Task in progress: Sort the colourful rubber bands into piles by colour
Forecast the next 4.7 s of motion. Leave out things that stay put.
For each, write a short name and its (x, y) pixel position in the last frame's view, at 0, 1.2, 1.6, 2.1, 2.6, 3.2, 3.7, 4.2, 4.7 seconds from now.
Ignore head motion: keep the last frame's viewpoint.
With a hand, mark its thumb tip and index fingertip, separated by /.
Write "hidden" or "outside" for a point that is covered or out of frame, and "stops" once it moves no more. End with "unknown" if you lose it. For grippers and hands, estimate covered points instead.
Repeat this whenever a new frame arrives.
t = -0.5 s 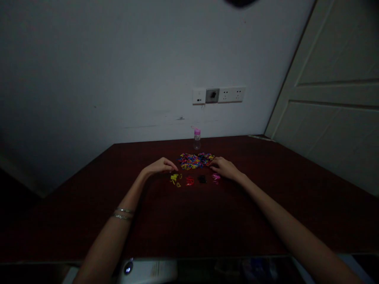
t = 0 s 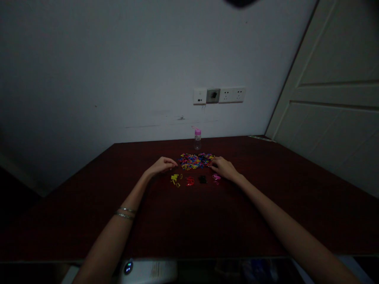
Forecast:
black rubber band: (210, 166) (204, 176) hidden hidden hidden hidden hidden hidden hidden
blue rubber band: hidden hidden hidden hidden hidden (181, 156) (192, 156) (206, 164) (225, 170)
left hand: (174, 166)/(177, 166) (169, 164)/(171, 161) (170, 163)/(171, 160) (181, 161)/(181, 162) (180, 164)/(181, 165) (179, 157)/(179, 157) (190, 156)/(191, 156) (204, 164)/(205, 165) (186, 155)/(187, 156)
right hand: (211, 167)/(211, 167) (206, 174)/(207, 175) (209, 170)/(209, 171) (212, 166)/(211, 167) (213, 166)/(212, 167) (214, 166)/(213, 167) (212, 164)/(207, 160) (210, 164)/(208, 165) (227, 168)/(227, 170)

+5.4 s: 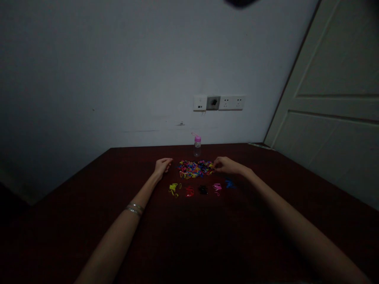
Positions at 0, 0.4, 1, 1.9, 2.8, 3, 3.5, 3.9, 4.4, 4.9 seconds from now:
yellow rubber band: hidden hidden (211, 172) (208, 160) (201, 169) (192, 172) (176, 188) hidden hidden hidden
left hand: (173, 159)/(172, 160) (172, 159)/(171, 161) (172, 160)/(172, 161) (188, 159)/(187, 160) (201, 170)/(201, 170) (191, 173)/(192, 174) (176, 188)/(175, 187) (179, 181)/(174, 181) (178, 172)/(175, 175) (180, 166)/(179, 170)
right hand: (216, 171)/(213, 170) (216, 172)/(213, 173) (213, 172)/(212, 172) (211, 160)/(211, 161) (204, 170)/(202, 169) (205, 168)/(204, 168) (213, 170)/(212, 170) (212, 173)/(209, 173) (211, 172)/(211, 174) (212, 167)/(212, 168)

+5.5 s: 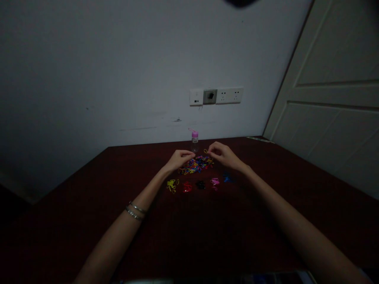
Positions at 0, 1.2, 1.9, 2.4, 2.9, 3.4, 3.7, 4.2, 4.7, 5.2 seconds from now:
yellow rubber band: (205, 151) (177, 184) hidden hidden hidden hidden hidden hidden hidden hidden
red rubber band: hidden hidden hidden hidden hidden hidden hidden (211, 161) (209, 162) (209, 143)
left hand: (195, 156)/(195, 157) (177, 180)/(177, 181) (176, 176)/(177, 177) (172, 159)/(173, 163) stops
right hand: (210, 153)/(210, 155) (208, 160)/(207, 160) (212, 167)/(215, 167) (214, 165)/(215, 166) (213, 166)/(214, 166) (214, 162)/(215, 163) (216, 157)/(215, 159) (213, 159)/(213, 161) (211, 160)/(212, 162) (214, 146)/(211, 146)

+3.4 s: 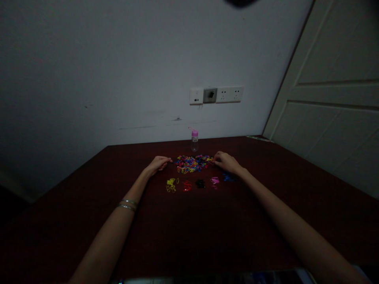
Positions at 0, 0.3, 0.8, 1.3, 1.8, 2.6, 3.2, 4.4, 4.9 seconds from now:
red rubber band: hidden hidden (210, 160) (208, 161) (208, 143) (190, 180) hidden hidden hidden
left hand: (171, 159)/(172, 162) (171, 159)/(172, 163) (172, 159)/(172, 164) (172, 159)/(172, 164) (172, 160)/(172, 164) (173, 163)/(173, 165) (177, 172)/(177, 173) (180, 171)/(179, 171) (181, 170)/(179, 171)
right hand: (214, 162)/(214, 163) (215, 156)/(214, 158) (212, 158)/(212, 160) (211, 159)/(212, 161) (214, 146)/(211, 146) (193, 178)/(192, 179) (194, 179)/(191, 178) (199, 173)/(197, 174) (199, 172)/(198, 173)

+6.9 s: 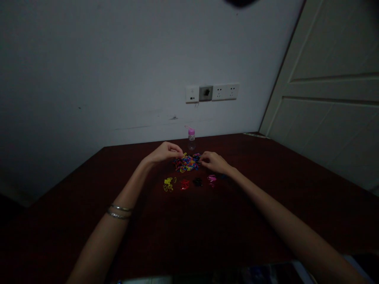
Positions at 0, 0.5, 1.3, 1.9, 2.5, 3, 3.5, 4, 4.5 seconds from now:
yellow rubber band: (184, 156) (169, 182) hidden hidden hidden hidden hidden hidden hidden
black rubber band: hidden hidden hidden (207, 157) (201, 152) (198, 177) (199, 178) hidden hidden
left hand: (182, 156)/(183, 157) (168, 182)/(168, 183) (170, 158)/(171, 160) (169, 158)/(170, 160) (169, 160)/(170, 161) (170, 160)/(170, 161) (170, 160)/(171, 162) (170, 163)/(170, 162) (169, 162)/(170, 164)
right hand: (201, 162)/(200, 163) (208, 162)/(207, 163) (209, 164)/(210, 164) (209, 157)/(209, 158) (204, 153)/(205, 154) (201, 175)/(199, 177) (201, 175)/(200, 177) (206, 170)/(203, 172) (205, 167)/(204, 169)

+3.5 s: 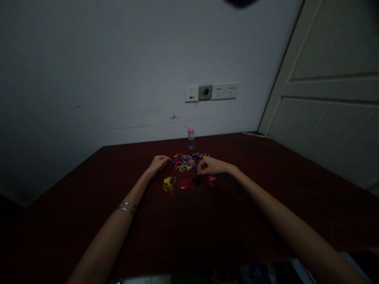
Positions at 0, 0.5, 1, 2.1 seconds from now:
left hand: (170, 159)/(171, 161) (169, 162)/(170, 161) (168, 162)/(169, 163) (189, 145)/(189, 148)
right hand: (201, 174)/(199, 176) (205, 169)/(203, 171) (205, 167)/(204, 169) (226, 149)/(225, 150)

